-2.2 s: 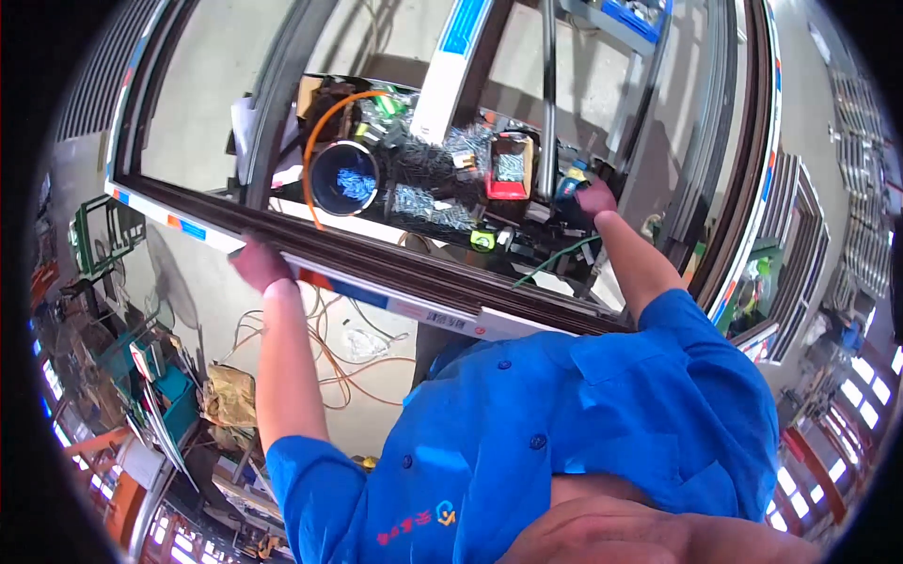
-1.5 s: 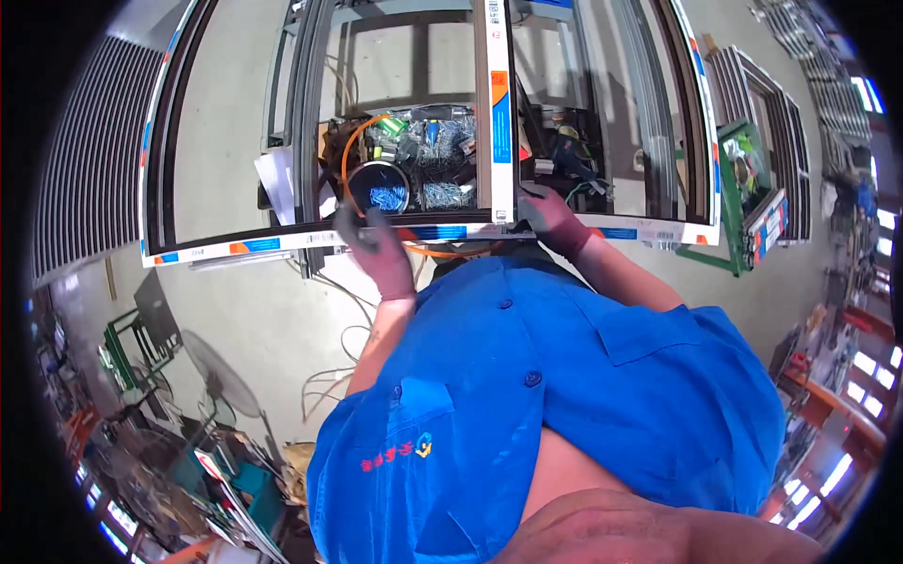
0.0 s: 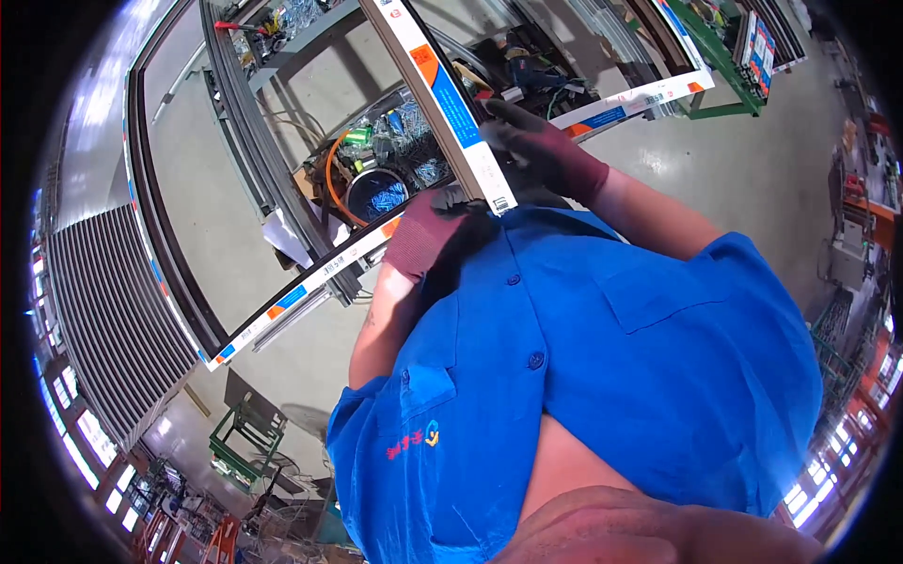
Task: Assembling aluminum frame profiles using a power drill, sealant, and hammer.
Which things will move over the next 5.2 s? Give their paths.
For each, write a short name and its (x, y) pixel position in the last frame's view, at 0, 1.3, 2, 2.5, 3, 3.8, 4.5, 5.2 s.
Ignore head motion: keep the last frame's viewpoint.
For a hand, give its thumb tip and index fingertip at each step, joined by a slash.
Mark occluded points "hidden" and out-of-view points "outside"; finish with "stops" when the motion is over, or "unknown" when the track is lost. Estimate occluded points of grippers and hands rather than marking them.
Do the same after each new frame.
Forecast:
aluminum crossbar with printed film: (427, 78) (403, 62) (363, 78) (447, 45) stops
left hand: (480, 211)/(484, 214) (366, 151)/(381, 141) (395, 139)/(403, 144) (486, 100)/(487, 107) (382, 185)/(380, 187) (378, 211)/(376, 218) (355, 200)/(353, 199) (362, 173)/(367, 170)
right hand: (488, 147)/(472, 114) (456, 136)/(453, 106) (555, 85)/(556, 76) (553, 89)/(556, 85) (553, 92)/(558, 86) (558, 99)/(562, 92) (552, 95)/(559, 92) (480, 139)/(467, 117)

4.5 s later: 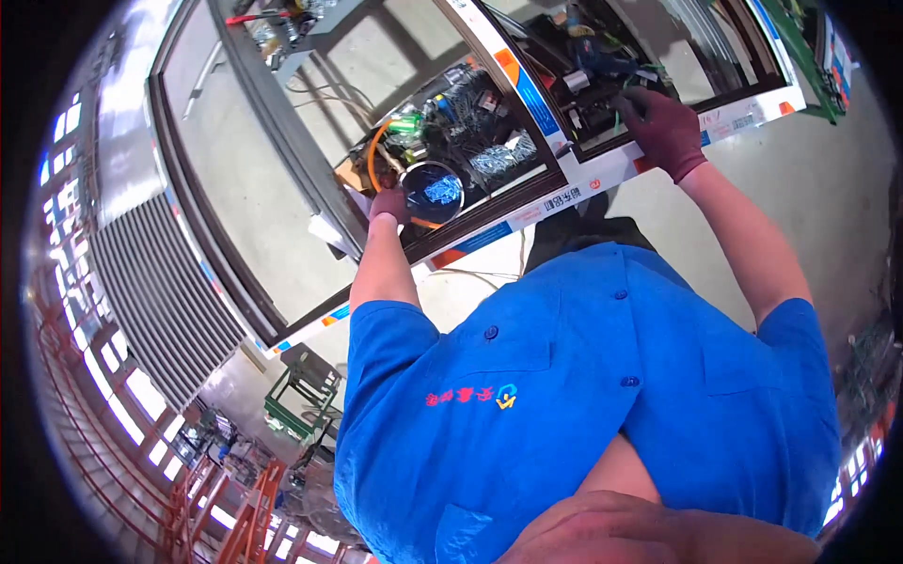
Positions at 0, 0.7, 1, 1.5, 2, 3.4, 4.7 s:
left hand: (402, 197)/(399, 196) (397, 219)/(403, 209) (386, 224)/(394, 215) (361, 230)/(364, 216) (387, 210)/(384, 197) (411, 127)/(410, 124) (444, 171)/(445, 167)
right hand: (620, 104)/(627, 96) (532, 185)/(516, 156) (427, 218)/(401, 193) (379, 228)/(362, 206) (402, 213)/(409, 204) (569, 252)/(576, 235) (511, 217)/(502, 210)

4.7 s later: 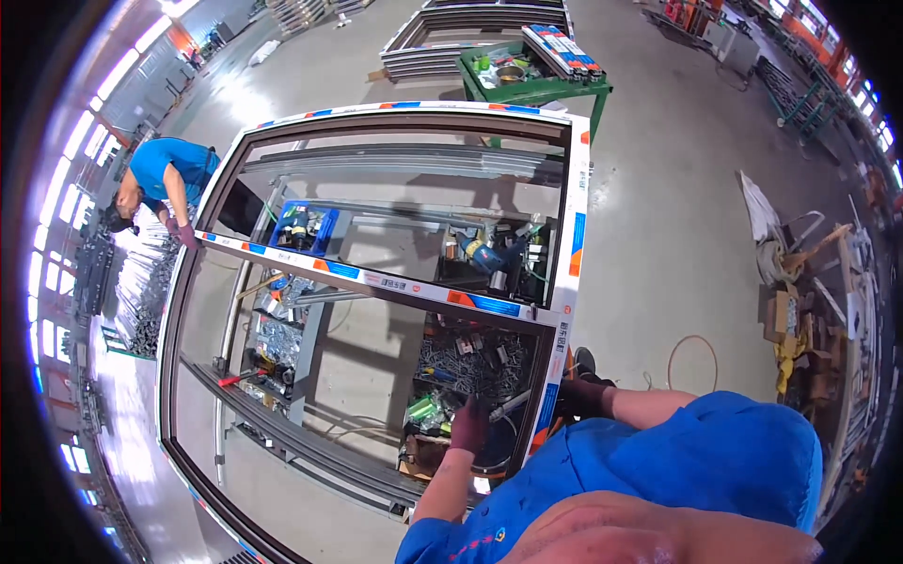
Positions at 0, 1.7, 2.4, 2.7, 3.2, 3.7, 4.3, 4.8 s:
aluminum crossbar with printed film: (374, 282) (374, 282) (374, 282) (374, 282) (374, 282) (374, 282) (374, 282) (414, 276)
pneumatic screwdriver with orange hose: hidden (642, 266) (662, 317) (656, 315) (668, 326) (663, 326) (654, 329) (647, 334)
left hand: (483, 402)/(481, 401) (523, 348)/(516, 343) (607, 298)/(615, 286) (597, 311)/(588, 297) (590, 324)/(590, 318) (613, 320)/(612, 310) (493, 336)/(473, 324) (491, 303)/(500, 310)
right hand: (552, 390)/(542, 393) (636, 261)/(627, 258) (689, 331)/(659, 325) (686, 323)/(660, 317) (689, 324)/(666, 329) (683, 319)/(664, 333) (675, 323)/(658, 335) (668, 333)/(650, 339)

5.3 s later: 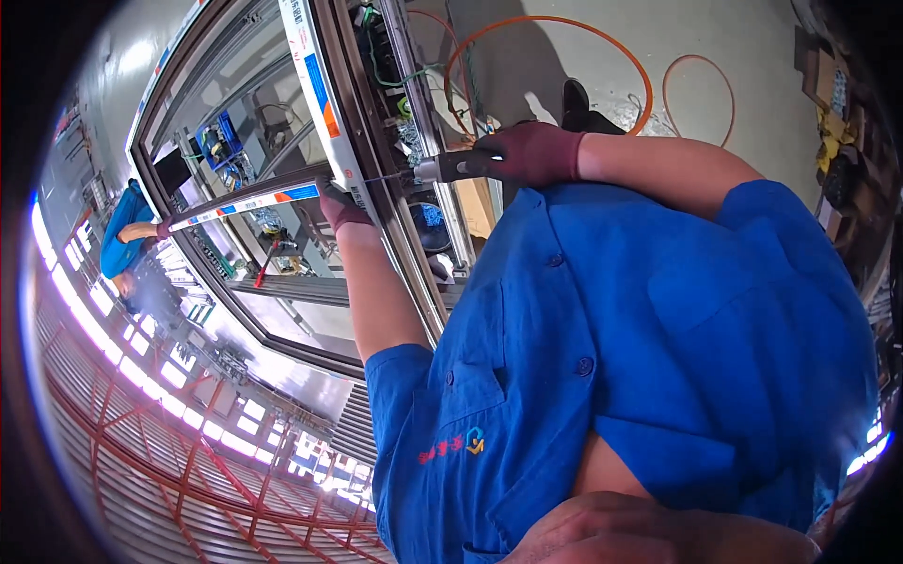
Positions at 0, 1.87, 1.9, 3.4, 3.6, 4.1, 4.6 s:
aluminum crossbar with printed film: (251, 202) (249, 201) (249, 201) (244, 206) (244, 209) (242, 214) (238, 214)
pneumatic screwdriver with orange hose: (459, 166) (452, 169) (450, 167) (446, 163) (442, 167) stops
left hand: (315, 171)/(341, 149) (316, 169)/(336, 154) (316, 169)/(337, 153) (333, 165)/(356, 159) (333, 166)/(355, 164) (331, 166)/(351, 160) (324, 165)/(347, 159)
right hand: (475, 168)/(483, 154) (466, 175)/(479, 157) (467, 174)/(480, 157) (454, 168)/(473, 156) (449, 169)/(466, 159) stops

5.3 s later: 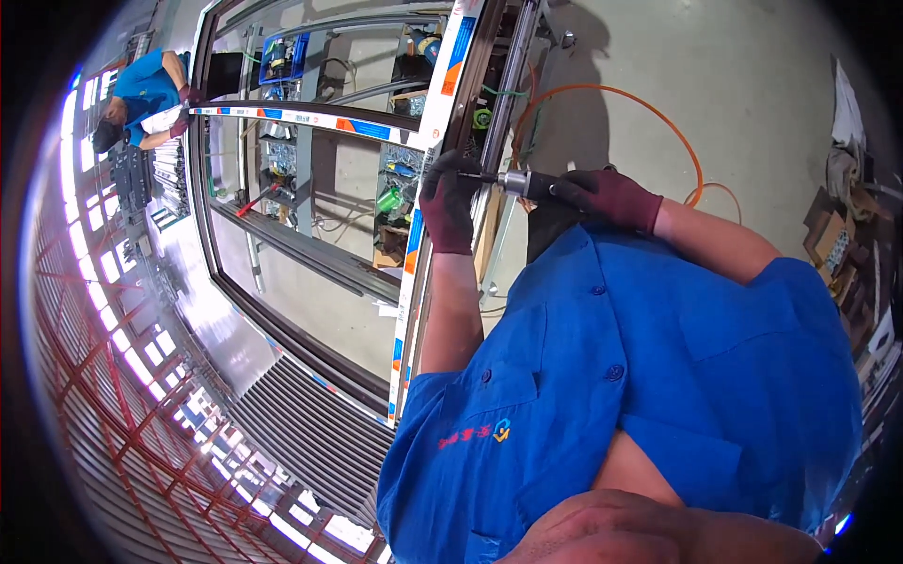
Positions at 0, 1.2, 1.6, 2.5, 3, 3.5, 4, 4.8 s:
aluminum crossbar with printed film: (308, 118) (313, 103) (308, 114) (311, 114) (309, 114) (310, 113) (310, 113) (289, 130)
pneumatic screwdriver with orange hose: (539, 186) (557, 175) (543, 172) (532, 165) (516, 167) (519, 169) (516, 166) (490, 179)
left hand: (446, 168)/(452, 154) (377, 105)/(380, 107) (370, 113)/(374, 112) (371, 113)/(377, 113) (370, 114)/(376, 112) (371, 111)/(380, 111) (371, 112)/(378, 111) (389, 102)/(389, 100)
right hand: (560, 189)/(562, 189) (576, 185)/(575, 182) (580, 205)/(558, 171) (547, 188)/(545, 168) (527, 173)/(539, 174) (536, 184)/(547, 171) (527, 179)/(539, 163) (491, 189)/(484, 172)

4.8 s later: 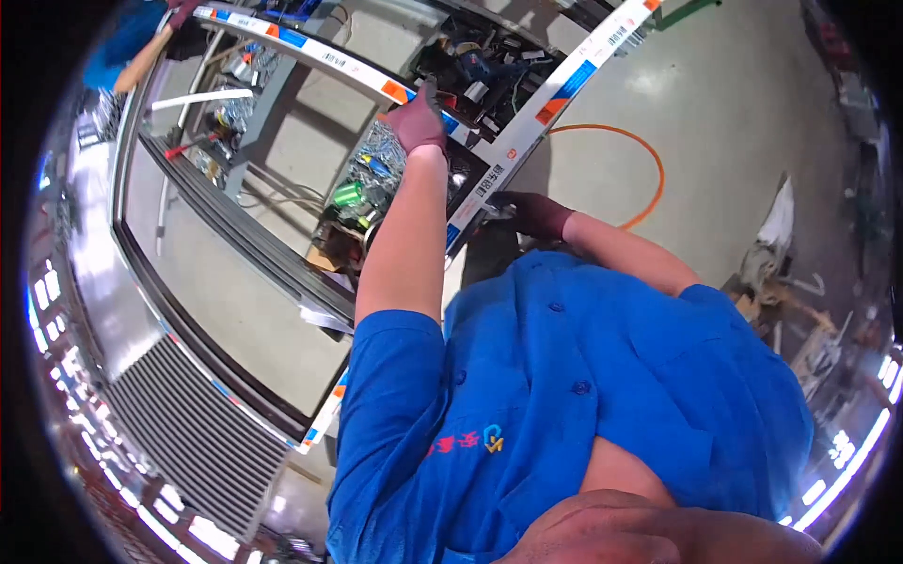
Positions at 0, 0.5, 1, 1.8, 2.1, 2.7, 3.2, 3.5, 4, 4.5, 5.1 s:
aluminum crossbar with printed film: (339, 62) (310, 60) (310, 60) (287, 49) (298, 48) (292, 62) (286, 60) (291, 48) (298, 53) (292, 57) (291, 77)
short white strip: hidden hidden hidden hidden hidden hidden hidden hidden (473, 62) (473, 38) (442, 69)
left hand: (436, 90)/(431, 88) (454, 134)/(461, 134) (434, 174)/(408, 162) (441, 163)/(431, 173) (442, 161)/(427, 170) (447, 161)/(428, 170) (447, 161)/(427, 170) (446, 162)/(428, 169) (446, 166)/(427, 177) (445, 162)/(428, 173) (452, 159)/(437, 165)
right hand: (504, 222)/(495, 202) (596, 100)/(588, 89) (568, 64)/(565, 64) (549, 58)/(543, 56) (563, 65)/(552, 64) (555, 63)/(548, 61) (558, 70)/(550, 69) (547, 69)/(545, 67) (521, 31)/(533, 25) (529, 12)/(540, 9) (497, 29)/(511, 23)

